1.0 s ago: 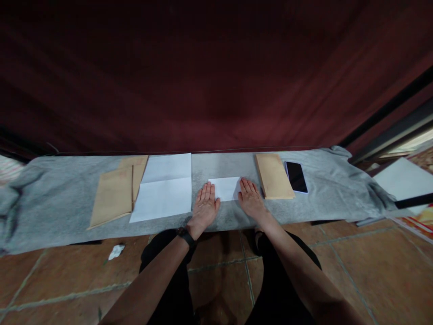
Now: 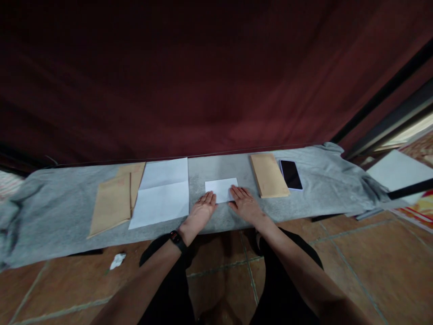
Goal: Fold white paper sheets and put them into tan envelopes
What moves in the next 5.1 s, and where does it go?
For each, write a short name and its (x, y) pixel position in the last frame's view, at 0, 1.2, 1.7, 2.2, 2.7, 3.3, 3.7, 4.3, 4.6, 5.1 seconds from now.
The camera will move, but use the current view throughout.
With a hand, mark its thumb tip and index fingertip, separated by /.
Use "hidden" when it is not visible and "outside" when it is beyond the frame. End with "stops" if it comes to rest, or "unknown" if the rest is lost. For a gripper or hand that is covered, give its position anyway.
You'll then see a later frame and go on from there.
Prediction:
left hand: (212, 206)/(216, 198) (209, 190)/(206, 185) (210, 192)/(202, 183) (211, 188)/(208, 194) (224, 198)/(226, 201) (209, 183)/(201, 177) (212, 197)/(205, 184) (214, 197)/(206, 186) (215, 194)/(210, 193) (206, 188)/(207, 187)
right hand: (230, 203)/(230, 191) (222, 197)/(221, 184) (228, 200)/(229, 187) (236, 191)/(237, 182) (225, 191)/(220, 188) (233, 189)/(232, 189) (235, 186)/(235, 175) (226, 201)/(229, 187) (236, 191)/(237, 179) (237, 184)/(234, 183)

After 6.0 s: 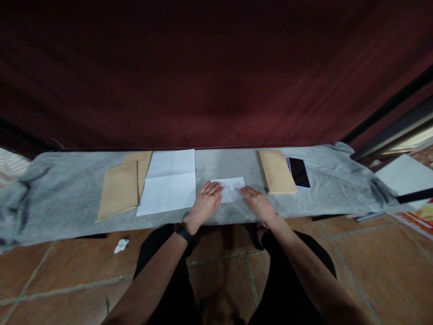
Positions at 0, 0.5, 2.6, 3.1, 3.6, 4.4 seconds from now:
tan envelope: (118, 190) (118, 190) hidden (141, 188) (169, 181) (172, 180)
left hand: (220, 197)/(225, 191) (236, 210)/(234, 195) unknown
right hand: (248, 199)/(238, 194) (232, 197)/(229, 186) (238, 192)/(241, 180) stops

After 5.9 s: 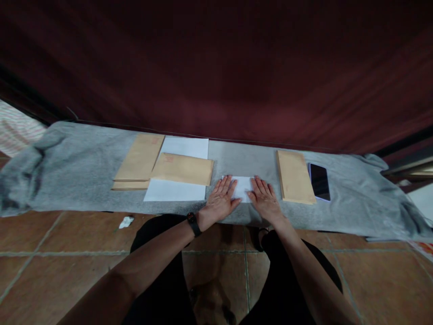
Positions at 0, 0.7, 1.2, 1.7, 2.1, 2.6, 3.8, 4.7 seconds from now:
folded white paper: (241, 189) (241, 189) (245, 189) (242, 175) (245, 172) (256, 180) (262, 172) (262, 172)
tan envelope: (183, 169) (183, 169) (183, 169) (183, 169) (183, 169) (183, 169) (211, 179) (214, 179)
left hand: (240, 200)/(235, 181) (240, 200)/(236, 182) (237, 199)/(234, 178) (231, 177)/(229, 178) (241, 189)/(244, 188) (233, 181)/(232, 169) (231, 200)/(233, 168) (229, 198)/(237, 169)
right hand: (250, 194)/(252, 180) (249, 183)/(246, 176) (254, 182)/(249, 181) (261, 173)/(259, 170) (257, 176)/(241, 173) (263, 179)/(266, 170) (241, 182)/(236, 177) (237, 184)/(234, 180)

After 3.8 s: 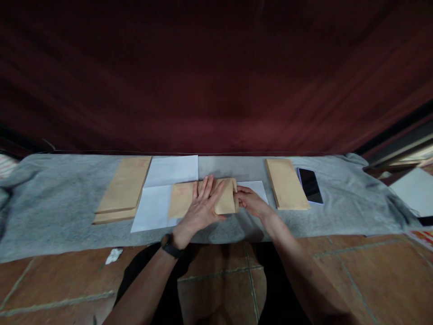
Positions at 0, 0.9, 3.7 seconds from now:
tan envelope: (204, 198) (207, 197) (229, 215)
left hand: (226, 218)/(224, 184) (224, 216)/(229, 185) (228, 229)/(243, 205)

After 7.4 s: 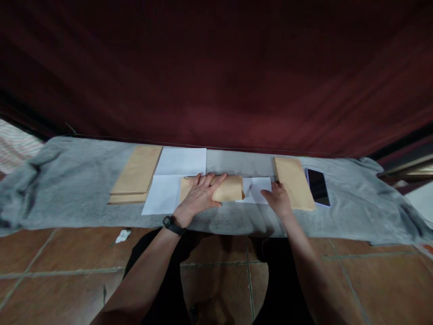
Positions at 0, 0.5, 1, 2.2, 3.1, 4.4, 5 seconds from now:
folded white paper: (255, 190) (272, 175) (260, 187) (256, 191) (255, 186) hidden hidden
tan envelope: (212, 190) (211, 189) (211, 188) (225, 193) stops
left hand: (219, 204)/(224, 176) (220, 205)/(223, 175) (221, 202)/(222, 172) (234, 209)/(241, 181) (235, 212)/(238, 181) unknown
right hand: (263, 191)/(267, 189) (283, 180)/(284, 179) (272, 186)/(274, 187) (252, 190)/(249, 194) (254, 192)/(252, 197) stops

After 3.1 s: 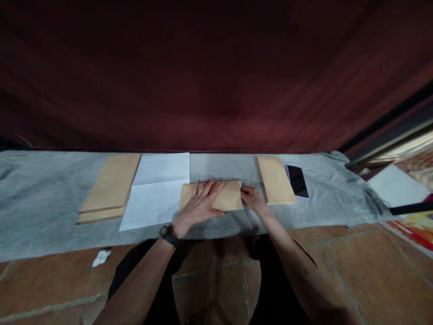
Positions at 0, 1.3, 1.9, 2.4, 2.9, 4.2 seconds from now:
right hand: (241, 192)/(240, 198) (242, 195)/(239, 193) (243, 195)/(240, 196) (242, 195)/(239, 194) (235, 196)/(233, 190) (239, 190)/(239, 188)

